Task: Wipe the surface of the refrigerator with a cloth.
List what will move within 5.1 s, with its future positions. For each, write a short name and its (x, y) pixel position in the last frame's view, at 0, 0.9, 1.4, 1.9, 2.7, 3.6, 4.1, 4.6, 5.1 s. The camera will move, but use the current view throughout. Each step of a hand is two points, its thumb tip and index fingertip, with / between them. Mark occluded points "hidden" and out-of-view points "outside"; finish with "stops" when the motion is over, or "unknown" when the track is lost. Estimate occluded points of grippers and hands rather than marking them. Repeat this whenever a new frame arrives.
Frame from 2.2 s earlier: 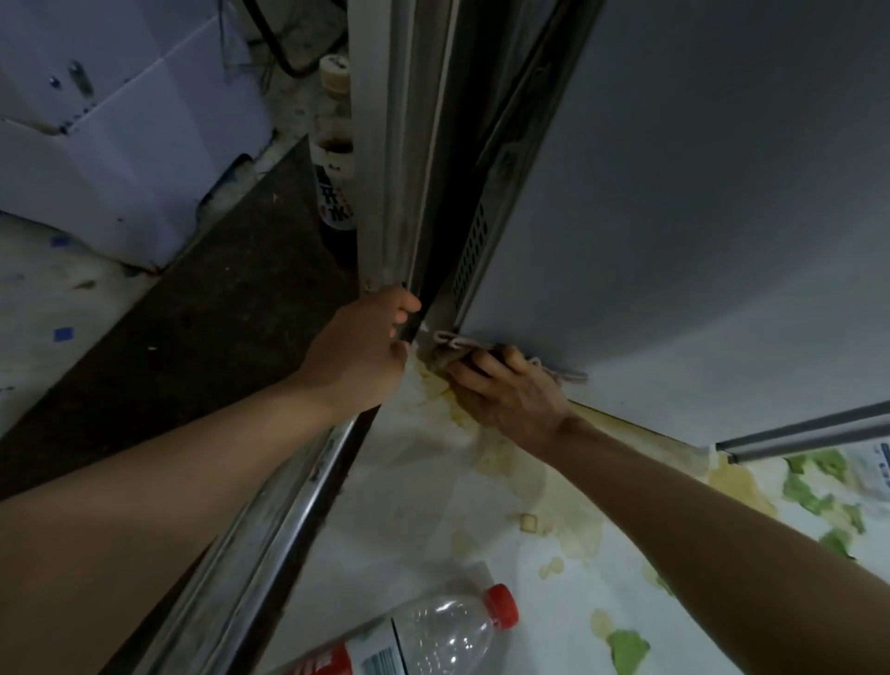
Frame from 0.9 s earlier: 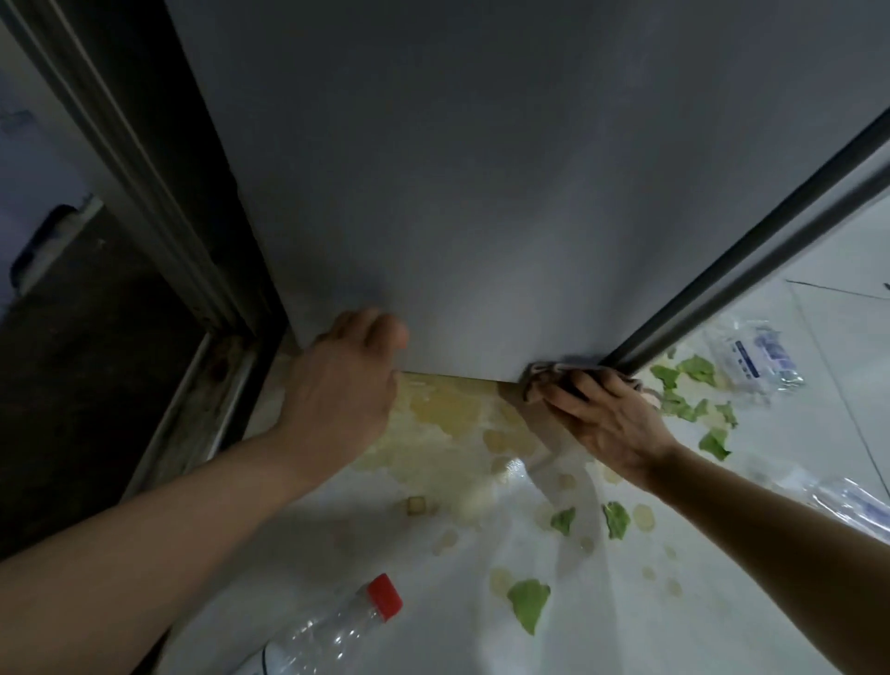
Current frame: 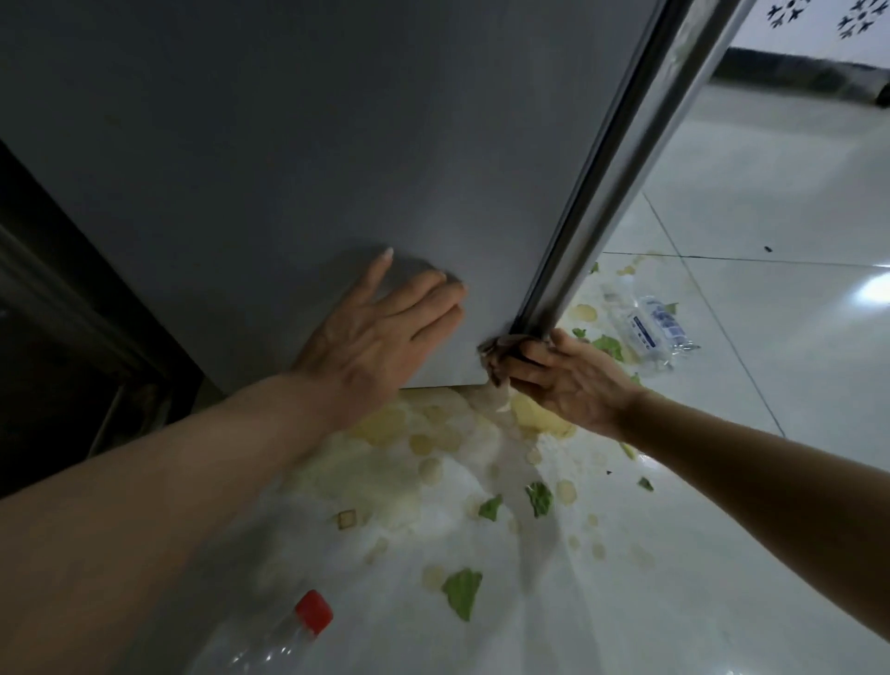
brown cloth: (503, 356) (540, 330) (528, 382) (511, 376) (701, 71) outside outside hidden hidden
left hand: (411, 327)/(441, 300) (394, 343)/(433, 316) (448, 314)/(469, 296) (450, 299)/(476, 283) (477, 162)/(524, 129) unknown
right hand: (578, 379)/(520, 367) (554, 364)/(528, 338) (522, 373)/(528, 350) (493, 371)/(528, 350) (659, 58)/(729, 29) outside outside unknown

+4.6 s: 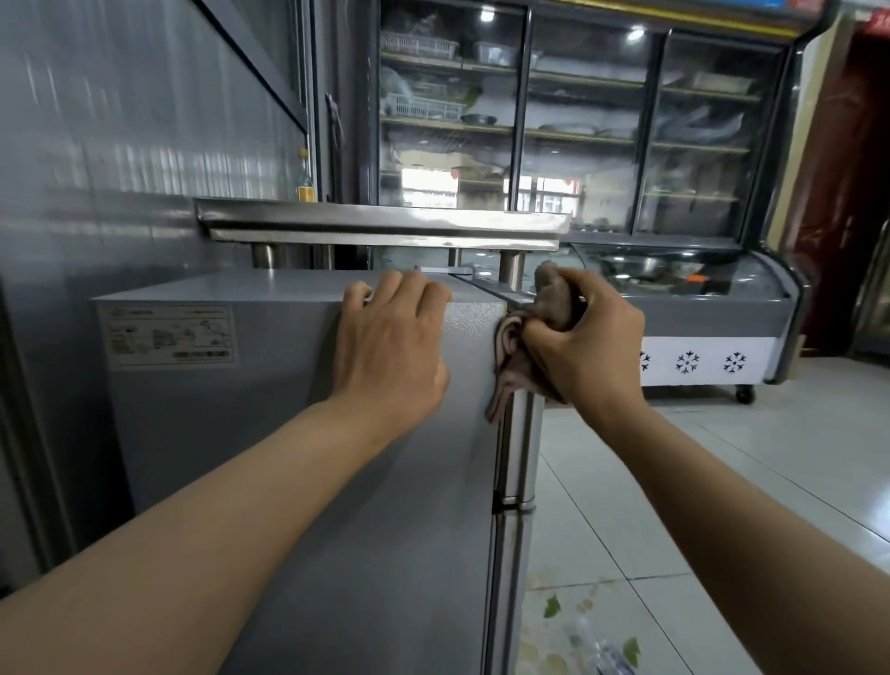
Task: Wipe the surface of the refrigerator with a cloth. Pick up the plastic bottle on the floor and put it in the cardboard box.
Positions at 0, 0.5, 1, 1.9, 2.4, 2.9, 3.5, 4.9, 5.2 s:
brown cloth: (531, 345) (531, 316) (584, 209) outside (544, 99) (518, 146) (561, 12) hidden hidden
left hand: (429, 358)/(434, 308) (427, 330)/(432, 310) (446, 303)/(453, 282) (467, 54)/(465, 59) (491, 122)/(479, 126) (477, 147)/(463, 143) (475, 25)/(449, 46) outside outside
right hand: (535, 316)/(548, 270) (543, 294)/(547, 294) (585, 265)/(568, 255) (621, 80)/(596, 88) (544, 134)/(522, 125) (518, 184)/(505, 178) (584, 80)/(540, 81) outside outside

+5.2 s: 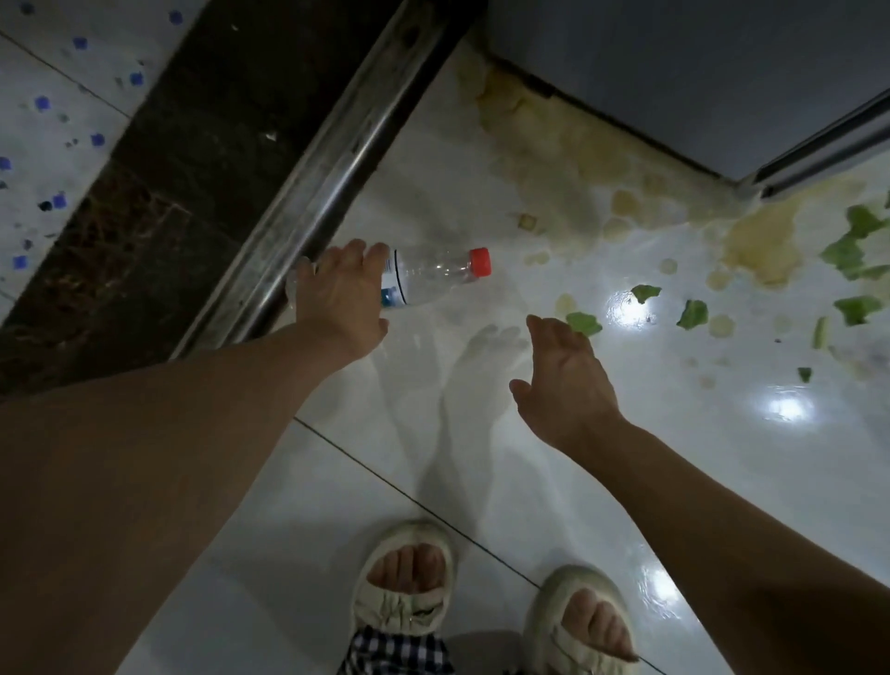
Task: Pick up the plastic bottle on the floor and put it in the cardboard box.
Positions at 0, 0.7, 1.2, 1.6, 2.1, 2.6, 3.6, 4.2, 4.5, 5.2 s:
clear bottle with red cap and red-white label: (389, 277) (604, 329) (796, 371) (832, 357) outside outside outside outside stops
left hand: (385, 321)/(379, 243) (616, 369)/(580, 301) (829, 408)/(799, 329) (879, 386)/(846, 311) outside outside outside unknown
right hand: (511, 375)/(532, 309) (735, 460)/(783, 395) outside outside outside outside outside unknown

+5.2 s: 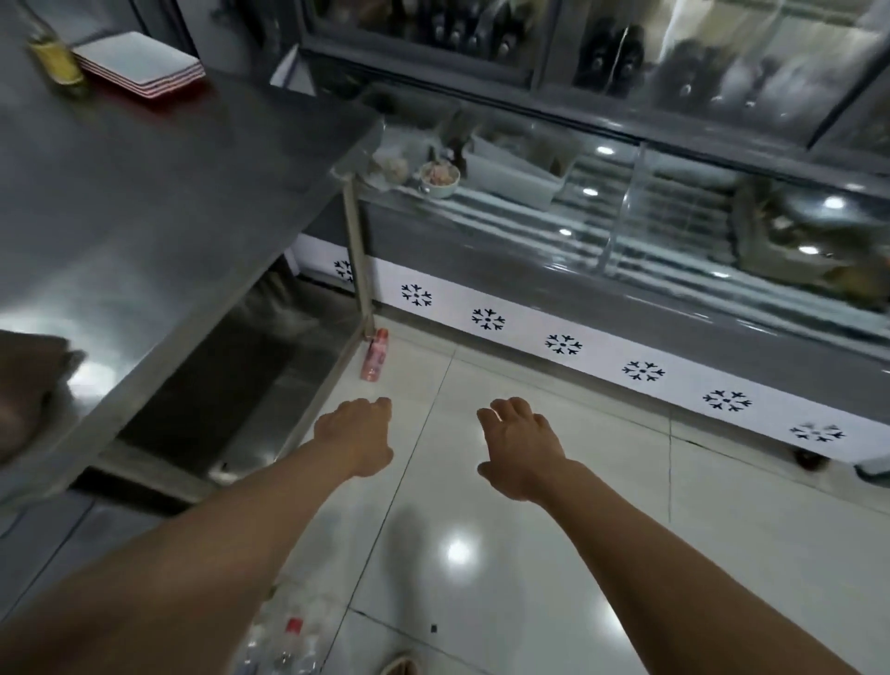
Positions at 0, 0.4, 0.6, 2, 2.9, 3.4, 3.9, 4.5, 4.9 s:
pink plastic bottle: (375, 355) (375, 355) (375, 355) (377, 353) (380, 405) (355, 494) outside outside outside
left hand: (387, 441)/(385, 408) (424, 366)/(411, 350) (441, 357)/(419, 343) (388, 363)/(370, 358) (400, 407)/(377, 418) (386, 487)/(368, 519) outside outside outside
right hand: (476, 456)/(479, 405) (495, 343)/(482, 311) (495, 325)/(478, 302) (421, 365)/(410, 357) (425, 375)/(405, 370) (391, 428)/(371, 431) (345, 586)/(320, 593) (299, 658)/(275, 669) (315, 663)/(291, 666)

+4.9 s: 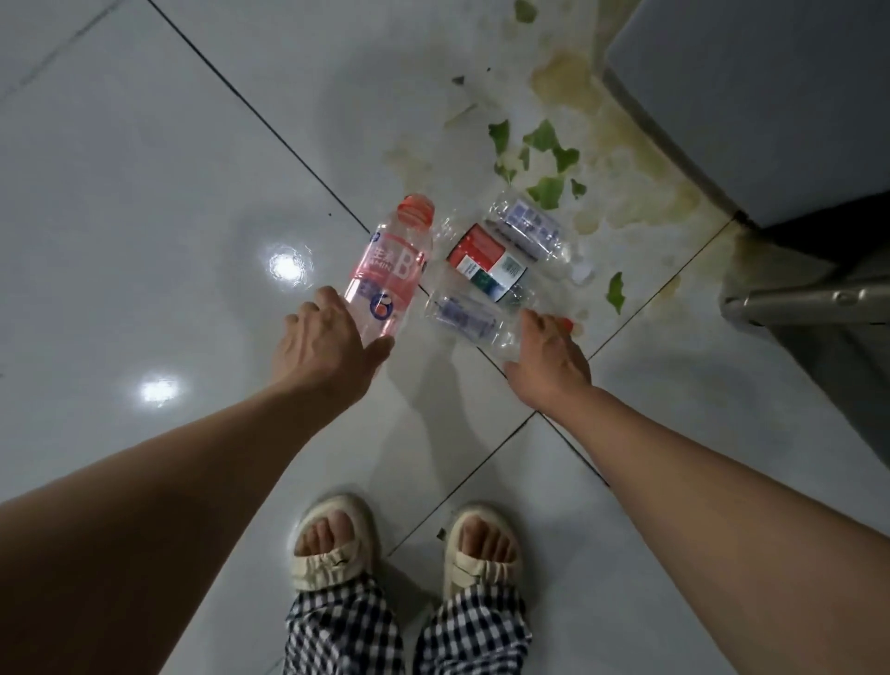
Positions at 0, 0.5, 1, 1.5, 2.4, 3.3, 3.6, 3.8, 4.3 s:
small clear bottle with white cap: (470, 320) (474, 320) (528, 201) hidden hidden hidden hidden hidden hidden
pink plastic bottle: (384, 278) (370, 287) (244, 52) hidden hidden hidden hidden hidden hidden
left hand: (387, 336)/(335, 306) (374, 341)/(326, 319) (253, 228)/(116, 163) unknown
right hand: (511, 360)/(523, 318) (483, 352)/(515, 319) (565, 281)/(653, 204) unknown

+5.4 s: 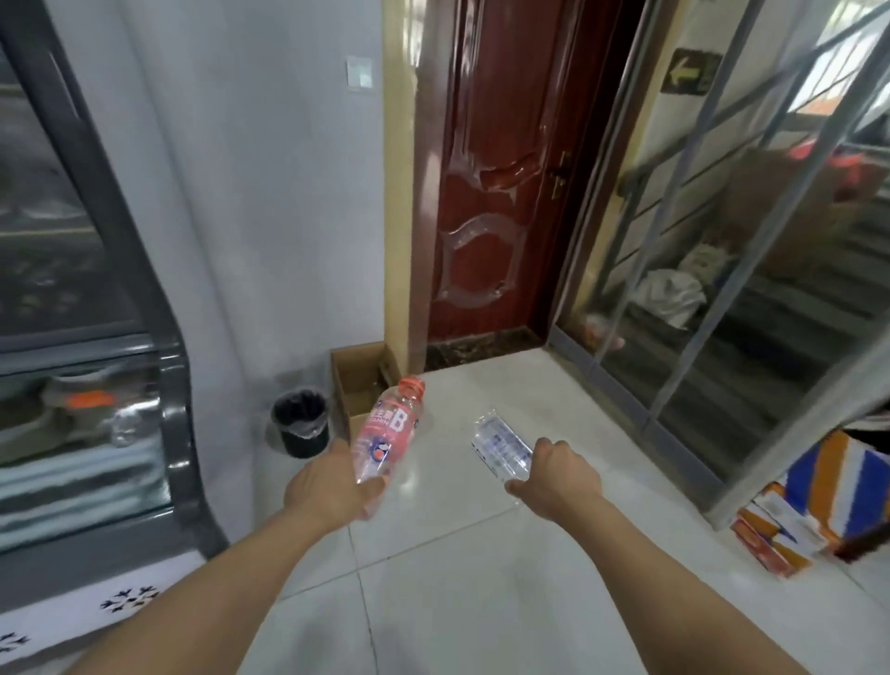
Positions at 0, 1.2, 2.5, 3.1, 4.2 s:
small clear bottle with white cap: (502, 448) (480, 256) (377, 300) (366, 375) (369, 342)
pink plastic bottle: (385, 436) (434, 271) (382, 318) (369, 392) (368, 350)
left hand: (385, 479)/(352, 461) (446, 281)/(425, 284) (394, 312)/(392, 327) (379, 386)/(376, 402) (367, 350)/(356, 358)
right hand: (506, 475)/(537, 452) (491, 262)/(492, 253) (387, 297)/(383, 296) (373, 375)/(371, 372) (381, 339)/(365, 341)

